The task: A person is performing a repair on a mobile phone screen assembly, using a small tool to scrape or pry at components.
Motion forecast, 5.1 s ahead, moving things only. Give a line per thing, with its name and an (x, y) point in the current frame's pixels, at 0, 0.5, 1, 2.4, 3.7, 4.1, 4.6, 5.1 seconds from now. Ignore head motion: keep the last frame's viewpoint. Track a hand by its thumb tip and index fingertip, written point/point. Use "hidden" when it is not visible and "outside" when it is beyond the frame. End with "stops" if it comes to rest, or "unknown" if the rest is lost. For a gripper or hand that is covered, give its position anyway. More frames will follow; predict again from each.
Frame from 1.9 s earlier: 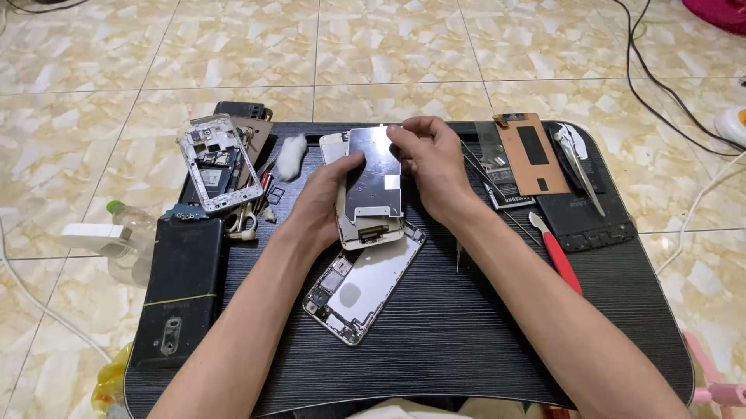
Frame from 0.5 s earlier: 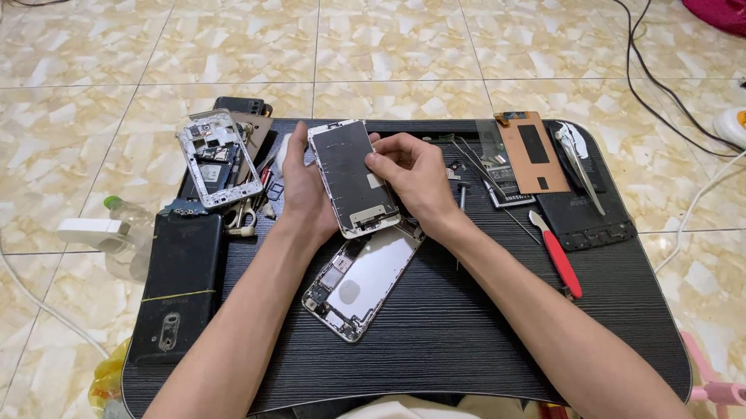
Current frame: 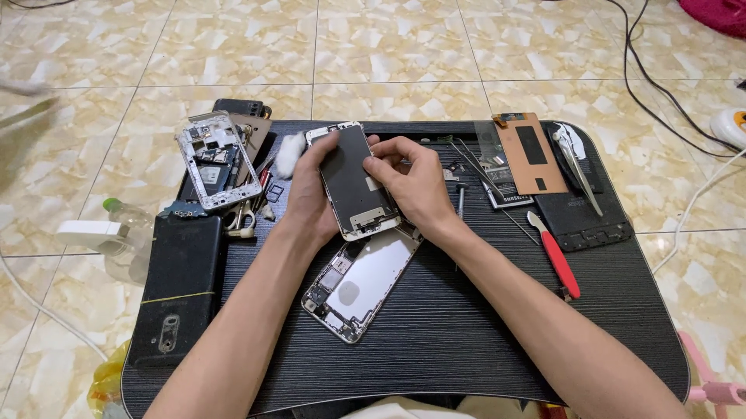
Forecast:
left hand: (332, 134)/(361, 136) (301, 133)/(362, 131) (301, 133)/(363, 131) (304, 128)/(365, 129) (302, 128)/(364, 129) (303, 129)/(363, 131) (305, 129)/(365, 130) (355, 134)/(368, 140)

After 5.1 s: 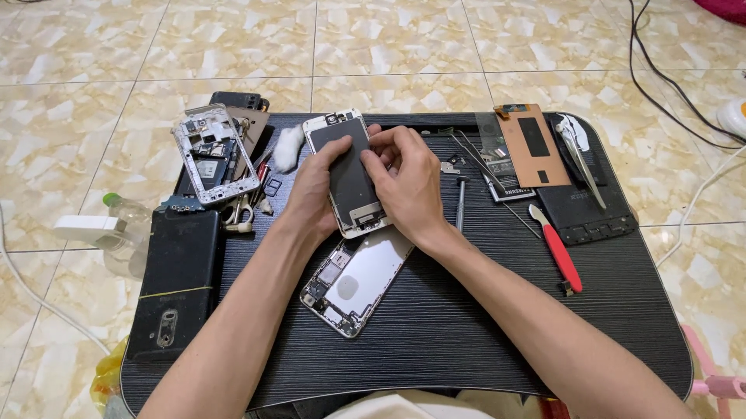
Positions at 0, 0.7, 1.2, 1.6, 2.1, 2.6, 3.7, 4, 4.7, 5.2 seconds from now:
gray precision screwdriver: (460, 211) (460, 211) (460, 211) (460, 211) (460, 211) (460, 211) (456, 193) (455, 188) (442, 144) (449, 136)
left hand: (355, 127)/(368, 134) (356, 131)/(360, 132) (351, 133)/(365, 128) (357, 129)/(356, 129) (357, 129)/(354, 128) (348, 140)/(347, 129) stops
right hand: (366, 155)/(370, 146) (366, 153)/(370, 145) (374, 155)/(377, 141) (377, 154)/(379, 141) (375, 147)/(377, 141) (426, 132)/(420, 137) (450, 192)/(438, 170) (451, 159)/(449, 123) (447, 138)/(451, 99) (439, 141)/(476, 96)

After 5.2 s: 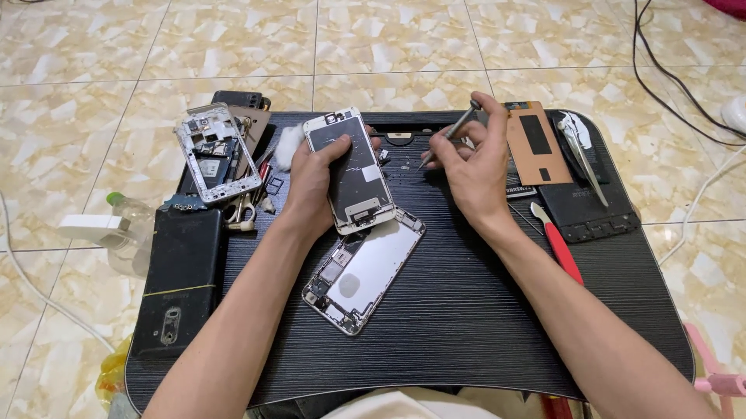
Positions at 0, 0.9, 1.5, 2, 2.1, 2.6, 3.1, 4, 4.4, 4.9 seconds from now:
white phone screen assembly with dark backplate: (350, 171) (354, 173) (360, 180) stops
gray precision screwdriver: (449, 135) (446, 139) (424, 118) stops
left hand: (346, 143)/(347, 129) (352, 147)/(318, 114) (376, 149)/(375, 138) (386, 150)/(377, 140) (384, 150)/(379, 140) (384, 150)/(380, 142) (382, 150)/(379, 142) (381, 153)/(376, 140) (382, 149)/(376, 141) (374, 148)/(373, 142)
right hand: (439, 140)/(476, 95) (439, 139)/(478, 98) (419, 113)/(464, 97) (415, 113)/(459, 97) (413, 113)/(458, 96) (416, 112)/(462, 93) stops

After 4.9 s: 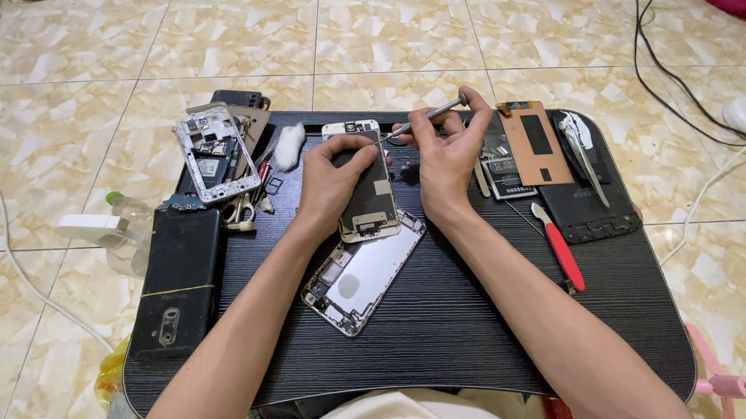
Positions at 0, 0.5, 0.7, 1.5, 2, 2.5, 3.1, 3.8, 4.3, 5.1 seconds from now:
left hand: (374, 148)/(373, 142) (378, 145)/(376, 142) (379, 146)/(380, 142) (374, 146)/(378, 142) (371, 144)/(375, 142) (369, 144)/(372, 142) (379, 149)/(372, 129) (369, 157)/(347, 110) (379, 156)/(364, 130) (375, 148)/(373, 128)
right hand: (416, 112)/(463, 89) (417, 112)/(464, 88) (418, 113)/(466, 87) (420, 116)/(467, 86) (417, 113)/(467, 84) (408, 121)/(463, 84) (421, 117)/(476, 90) (427, 117)/(479, 95) stops

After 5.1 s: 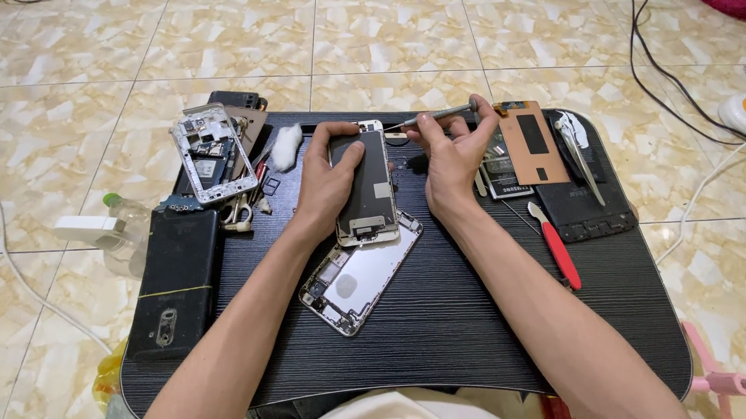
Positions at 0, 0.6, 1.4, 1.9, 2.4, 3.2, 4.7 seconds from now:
left hand: (373, 148)/(370, 129) (363, 145)/(362, 127) (366, 145)/(363, 128) (356, 144)/(355, 127) (361, 143)/(359, 126) (365, 145)/(356, 132) (370, 146)/(357, 134)

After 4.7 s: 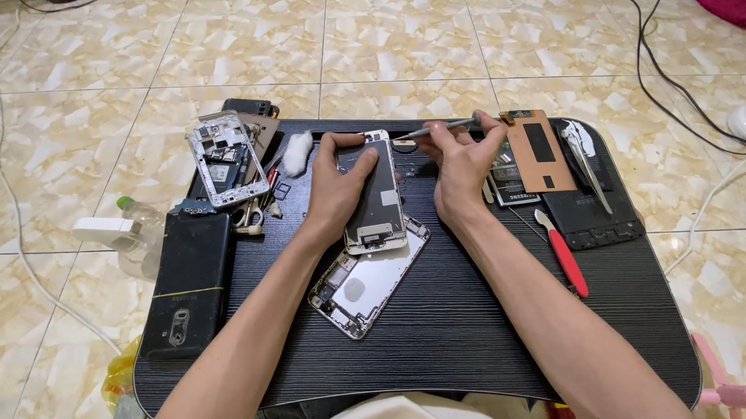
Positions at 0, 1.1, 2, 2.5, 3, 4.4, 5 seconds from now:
white phone screen assembly with dark backplate: (371, 192) (373, 191) (367, 179) (365, 172) (356, 177) (362, 182) (366, 185)
gray precision screwdriver: (436, 129) (434, 128) (429, 152) (428, 148) (448, 135) (441, 135) (430, 133)
left hand: (379, 153)/(365, 140) (378, 149)/(367, 140) (369, 156)/(329, 126) (367, 148)/(349, 142) (361, 163)/(307, 117) (365, 164)/(372, 151) (386, 170)/(383, 154)
right hand: (437, 124)/(476, 116) (432, 129)/(475, 113) (428, 135)/(442, 111) (430, 133)/(448, 111) (441, 136)/(486, 99) (431, 142)/(471, 96) (424, 132)/(468, 106)

